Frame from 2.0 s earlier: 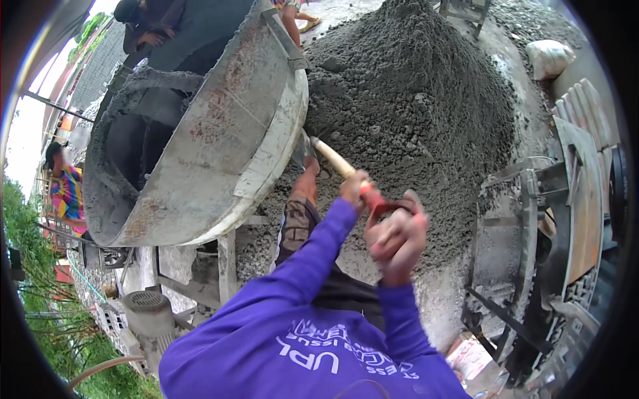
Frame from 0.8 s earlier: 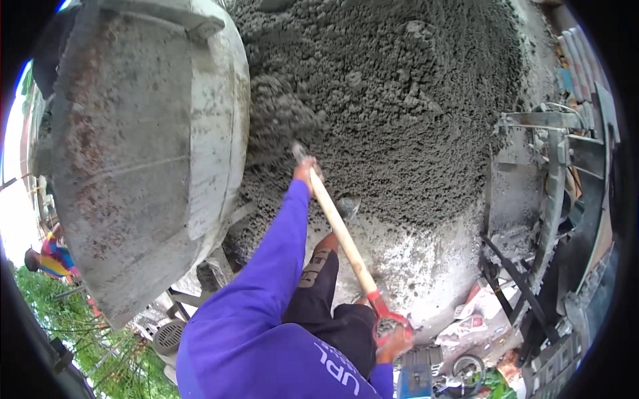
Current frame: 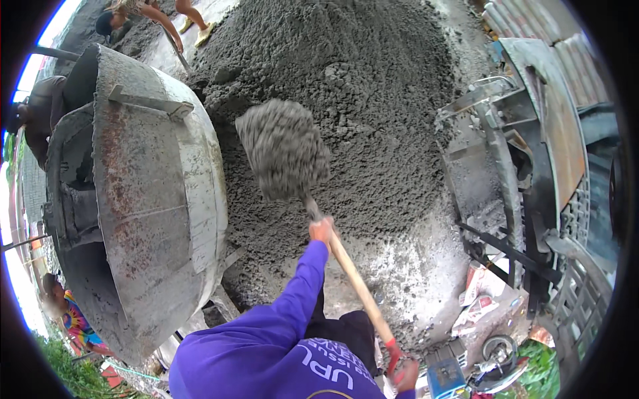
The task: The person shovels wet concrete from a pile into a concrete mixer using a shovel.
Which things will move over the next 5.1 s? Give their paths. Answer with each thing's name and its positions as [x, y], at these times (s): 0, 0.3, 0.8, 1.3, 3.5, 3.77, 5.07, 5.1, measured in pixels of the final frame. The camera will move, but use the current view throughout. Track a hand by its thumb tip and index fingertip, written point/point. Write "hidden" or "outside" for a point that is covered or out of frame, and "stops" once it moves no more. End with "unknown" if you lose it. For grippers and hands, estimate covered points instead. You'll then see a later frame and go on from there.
shovel with wooden shaft and red handle: [344, 261] [336, 230] [390, 328] [307, 303] [366, 271] [388, 326] [344, 242] [356, 239]
left hand: [328, 215]/[330, 218] [319, 185]/[301, 185] [372, 296]/[371, 296] [327, 268]/[326, 268] [336, 204]/[332, 206] [377, 297]/[376, 296] [316, 257]/[318, 262] [317, 251]/[320, 256]
right hand: [407, 356]/[404, 354] [404, 321]/[402, 326] [466, 376]/[462, 375] [393, 366]/[391, 369] [424, 340]/[417, 336] [455, 380]/[452, 384] [418, 289]/[419, 289] [419, 291]/[419, 290]

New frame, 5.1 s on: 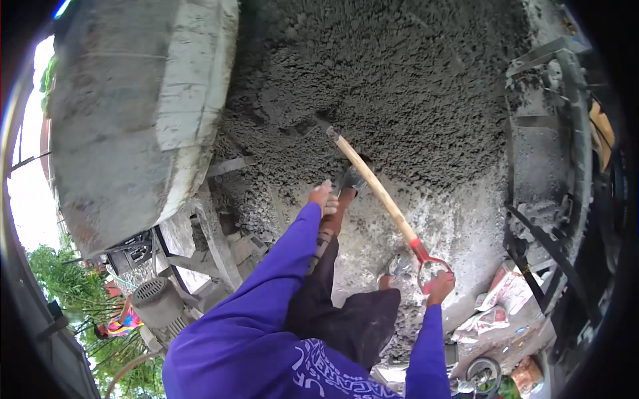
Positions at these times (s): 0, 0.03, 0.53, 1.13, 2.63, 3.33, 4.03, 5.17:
shovel with wooden shaft and red handle: [369, 178] [385, 180] [359, 214] [405, 238] [327, 204] [340, 243] [352, 253] [294, 112]
left hand: [330, 183]/[331, 192] [334, 176]/[336, 186] [341, 160]/[340, 165] [386, 188]/[366, 183] [317, 183]/[324, 193] [324, 200]/[324, 204] [343, 201]/[342, 202] [331, 127]/[331, 136]
right hand: [441, 269]/[442, 269] [441, 271]/[442, 271] [420, 316]/[419, 312] [417, 347]/[415, 349] [399, 278]/[400, 277] [402, 333]/[399, 332] [424, 365]/[415, 359] [386, 204]/[390, 205]

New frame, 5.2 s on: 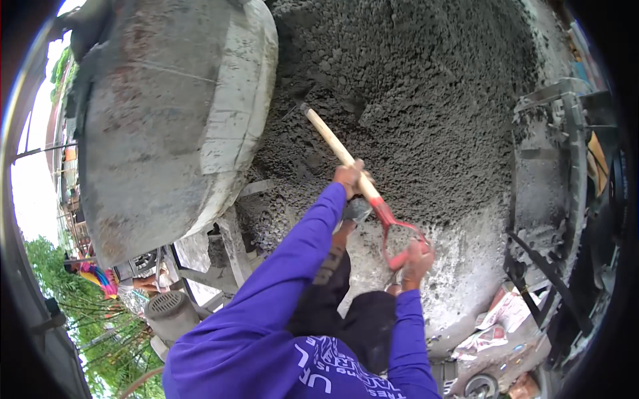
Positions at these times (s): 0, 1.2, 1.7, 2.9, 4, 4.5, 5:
shovel with wooden shaft and red handle: [333, 143] [385, 309] [455, 300] [307, 170] [371, 277] [366, 290] [294, 196]
left hand: [365, 159]/[364, 167] [401, 268]/[398, 270] [481, 251]/[474, 258] [335, 156]/[332, 153] [370, 246]/[365, 244] [371, 254]/[368, 253] [332, 169]/[329, 171]
right hand: [414, 236]/[417, 237] outside [384, 396]/[390, 393] [403, 231]/[385, 241] [395, 364]/[394, 362] [408, 377]/[404, 380] [362, 287]/[342, 310]

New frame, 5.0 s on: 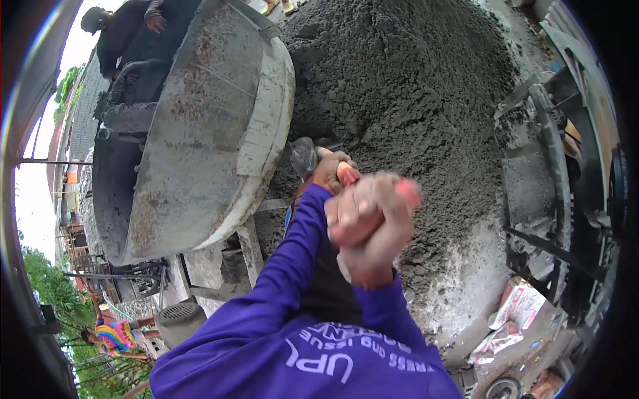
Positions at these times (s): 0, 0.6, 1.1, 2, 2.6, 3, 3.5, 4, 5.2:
shovel with wooden shaft and red handle: [329, 158] [335, 175] [343, 198] [440, 277] [397, 322] [345, 231] [323, 169] [340, 198] [441, 245]
left hand: [348, 155]/[346, 157] [353, 197]/[352, 203] [332, 166]/[332, 168] [456, 230]/[450, 234] [400, 289]/[398, 288] [364, 229]/[362, 231] [348, 180]/[346, 183] [332, 164]/[336, 171] [467, 186]/[462, 196]
right hand: [388, 175]/[378, 197] [378, 267]/[379, 259] [392, 277]/[393, 276] outside/[400, 398] outside [406, 312]/[394, 323] [374, 229]/[377, 234] [400, 275]/[401, 272] [398, 360]/[408, 360]

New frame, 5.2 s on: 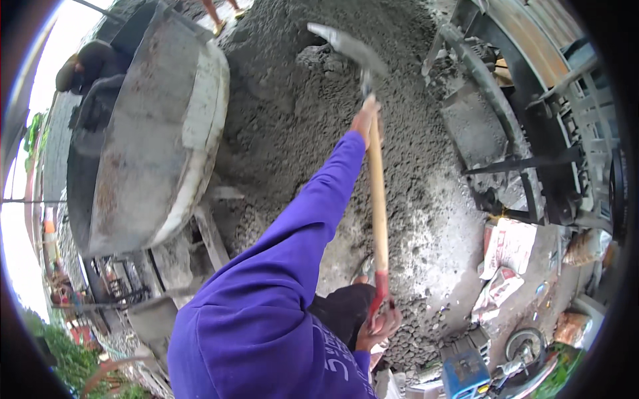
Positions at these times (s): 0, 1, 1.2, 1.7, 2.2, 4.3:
shovel with wooden shaft and red handle: [375, 165] [324, 285] [334, 283] [388, 319] [344, 272] [390, 217]
left hand: [384, 105]/[383, 116] [327, 259]/[328, 260] [341, 268]/[342, 268] [394, 316]/[391, 318] [368, 292]/[368, 296] [403, 164]/[401, 170]
right hand: [376, 312]/[388, 309] [355, 319]/[369, 307] [388, 339]/[401, 328] [432, 397]/[436, 389] [388, 338]/[387, 335] [376, 369]/[380, 365]

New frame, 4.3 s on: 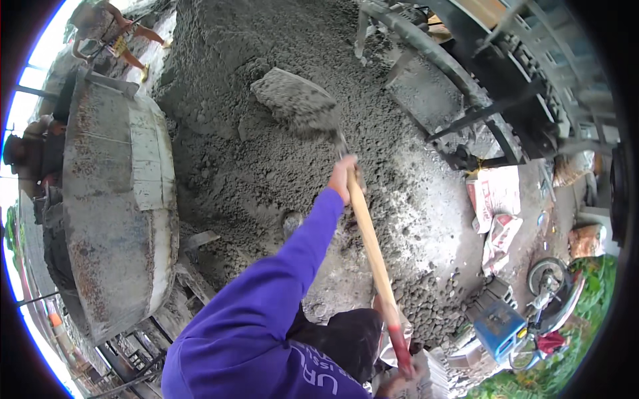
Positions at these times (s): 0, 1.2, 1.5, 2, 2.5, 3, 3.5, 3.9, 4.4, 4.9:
shovel with wooden shaft and red handle: [361, 214] [303, 287] [314, 276] [325, 294] [289, 253] [333, 280] [239, 228] [262, 232] [308, 265] [214, 221]
left hand: [356, 156]/[356, 164] [302, 259]/[301, 262] [298, 247]/[298, 249] [312, 269]/[313, 272] [271, 230]/[273, 232] [312, 250]/[311, 252] [234, 212]/[234, 216] [239, 216]/[240, 217] [289, 241]/[289, 243] [198, 201]/[200, 202]
right hand: [408, 362]/[410, 356] [375, 353]/[376, 354] [382, 340]/[384, 339] [396, 354]/[391, 350] [360, 298]/[360, 296] [415, 341]/[414, 336] [315, 274]/[310, 274] [341, 256]/[340, 253] [402, 324]/[401, 322] [249, 259]/[255, 248]

